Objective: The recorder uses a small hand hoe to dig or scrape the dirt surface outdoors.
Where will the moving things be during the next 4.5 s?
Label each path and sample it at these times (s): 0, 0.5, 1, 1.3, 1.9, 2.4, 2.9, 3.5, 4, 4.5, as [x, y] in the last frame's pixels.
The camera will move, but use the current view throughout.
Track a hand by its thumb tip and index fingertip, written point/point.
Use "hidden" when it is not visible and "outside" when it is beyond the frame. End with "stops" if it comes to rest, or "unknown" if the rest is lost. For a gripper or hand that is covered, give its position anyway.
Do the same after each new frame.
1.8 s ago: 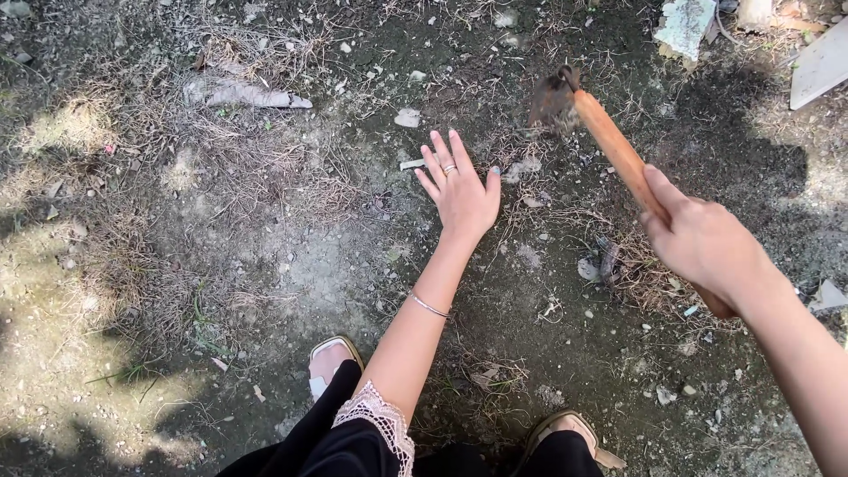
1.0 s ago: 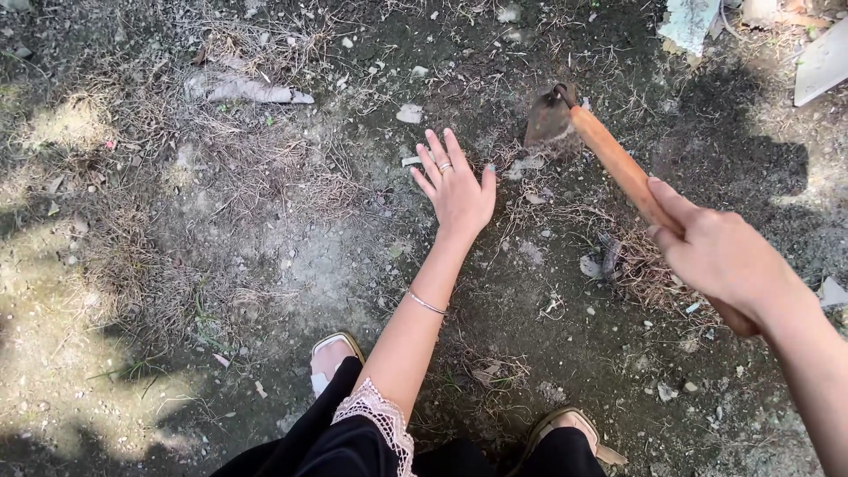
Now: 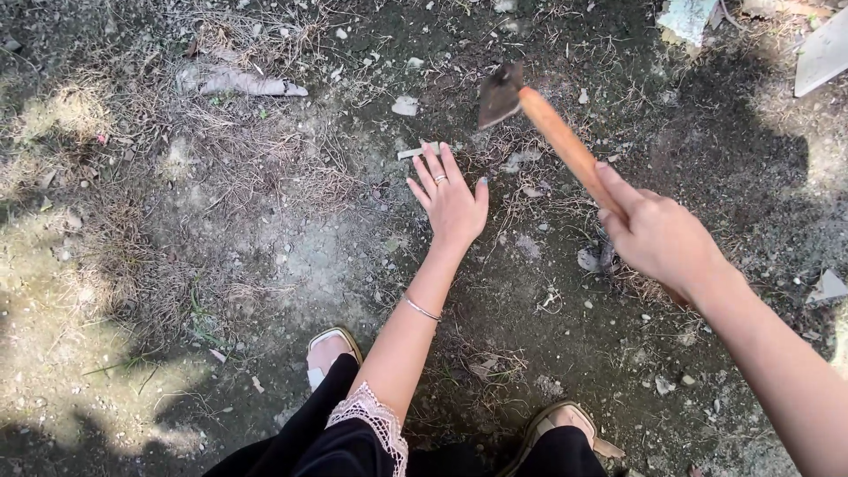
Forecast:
small hand hoe with wooden handle: [572, 154] [551, 162] [587, 171] [573, 97] outside outside outside outside outside outside
left hand: [482, 182]/[437, 145] [479, 195]/[434, 158] [485, 198]/[441, 161] [488, 167]/[440, 129] [450, 57]/[397, 8] [436, 36]/outside [451, 13]/outside [458, 42]/[407, 6] [464, 47]/[416, 9] [462, 25]/outside
right hand: [610, 214]/[609, 163] [597, 225]/[590, 177] [635, 236]/[624, 184] [589, 160]/[604, 111] [476, 62]/[502, 15] [453, 26]/outside outside [544, 5]/outside outside outside

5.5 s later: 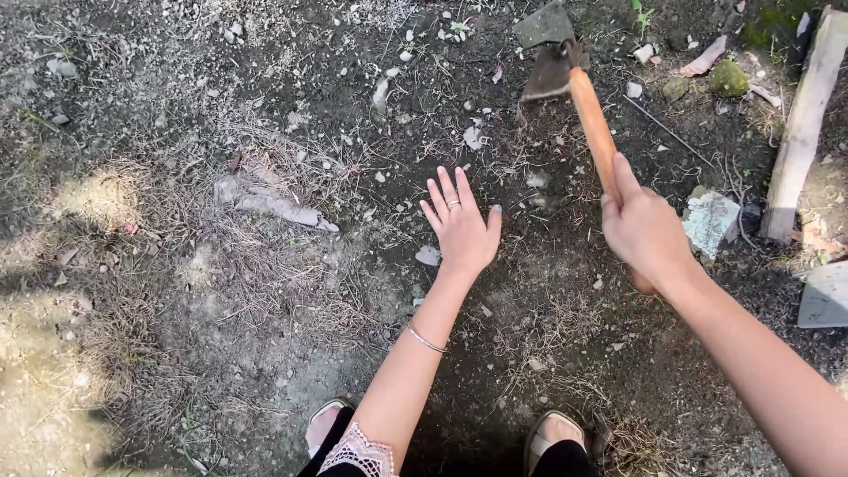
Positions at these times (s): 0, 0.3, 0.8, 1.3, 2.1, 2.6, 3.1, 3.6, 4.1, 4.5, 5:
small hand hoe with wooden handle: [599, 139] [599, 156] [592, 127] [579, 158] [570, 175] [599, 166] [625, 185] [652, 208] [616, 220] [592, 216] [568, 213]
left hand: [497, 209]/[452, 170] [496, 209]/[452, 170] [497, 210]/[454, 172] [494, 213]/[449, 174] [514, 219]/[472, 176] [505, 233]/[464, 193] [511, 231]/[471, 189] [526, 230]/[487, 185] [508, 231]/[470, 189] [502, 233]/[463, 192] [491, 227]/[449, 188]
right hand: [609, 201]/[623, 158] [614, 206]/[622, 166] [608, 184]/[619, 139] [601, 206]/[607, 161] [591, 232]/[597, 185] [609, 225]/[621, 182] [634, 249]/[650, 206] [653, 272]/[678, 228] [629, 286]/[649, 243] [613, 294]/[624, 242] [595, 279]/[603, 234]

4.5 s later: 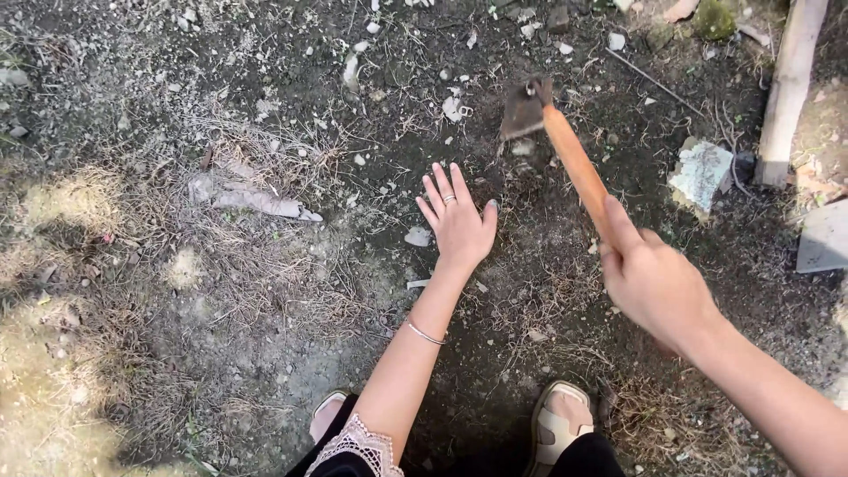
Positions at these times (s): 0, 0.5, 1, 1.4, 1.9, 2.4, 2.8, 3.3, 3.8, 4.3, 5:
small hand hoe with wooden handle: [580, 175] [555, 174] [500, 147] [462, 128] [473, 127] [483, 139] [485, 154] [473, 142] [492, 170] [522, 161] [444, 138]
left hand: [491, 203]/[447, 165] [479, 198]/[432, 162] [436, 190]/[382, 166] [429, 195]/[374, 172] [425, 195]/[370, 175] [424, 199]/[369, 179] [421, 198]/[367, 179] [421, 197]/[366, 178] [428, 196]/[372, 176] [439, 205]/[388, 181] [408, 197]/[352, 180]
right hand: [608, 253]/[615, 198] [589, 239]/[593, 192] [532, 204]/[531, 156] [500, 187]/[497, 142] [505, 186]/[505, 140] [518, 194]/[514, 148] [529, 207]/[517, 159] [521, 211]/[512, 157] [533, 227]/[527, 177] [562, 221]/[559, 171] [485, 192]/[481, 144]

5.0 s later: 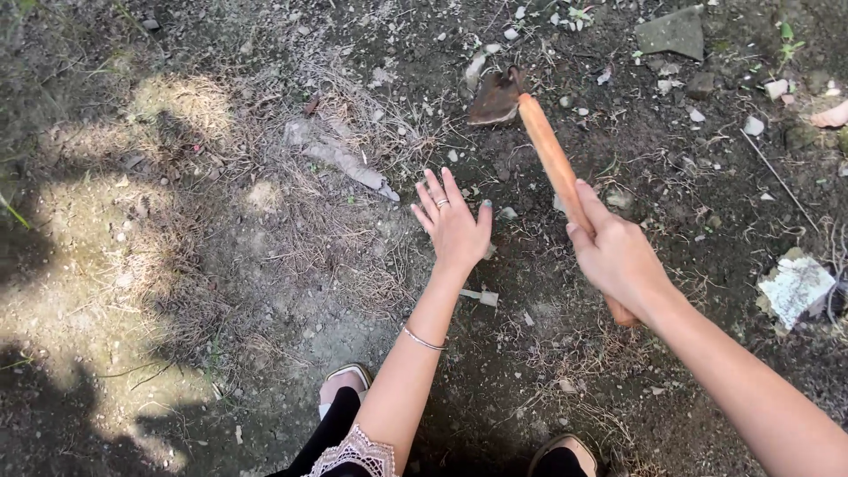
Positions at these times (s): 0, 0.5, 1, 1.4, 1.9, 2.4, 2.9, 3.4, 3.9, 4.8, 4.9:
small hand hoe with wooden handle: [553, 162] [588, 71] [617, 37] [618, 18] [581, 56] [594, 88] [593, 65] [600, 44] [586, 50] [555, 96] [571, 102]
left hand: [486, 204]/[439, 170] [477, 195]/[426, 159] [520, 121]/[478, 70] [514, 97]/[474, 46] [512, 96]/[473, 42] [505, 100]/[462, 50] [488, 115]/[445, 66] [483, 123]/[441, 77] [486, 123]/[442, 76] [494, 129]/[449, 82] [494, 128]/[449, 80]
right hand: [575, 227]/[586, 180] [583, 139]/[608, 94] [599, 111]/[633, 70] [604, 99]/[633, 56] [572, 128]/[599, 86] [598, 138]/[620, 98] [600, 125]/[616, 83] [602, 114]/[623, 66] [594, 123]/[612, 76] [579, 153]/[584, 108] [596, 160]/[602, 113]

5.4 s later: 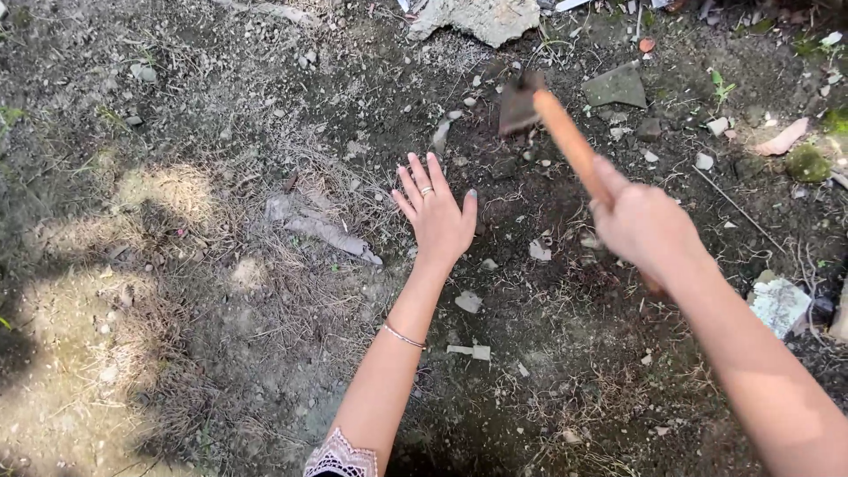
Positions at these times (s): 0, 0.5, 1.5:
small hand hoe with wooden handle: [572, 147] [623, 145] [641, 115]
left hand: [472, 194]/[425, 156] [499, 197]/[453, 156] [515, 202]/[472, 159]
right hand: [597, 206]/[601, 160] [632, 203]/[644, 157] [634, 186]/[657, 142]

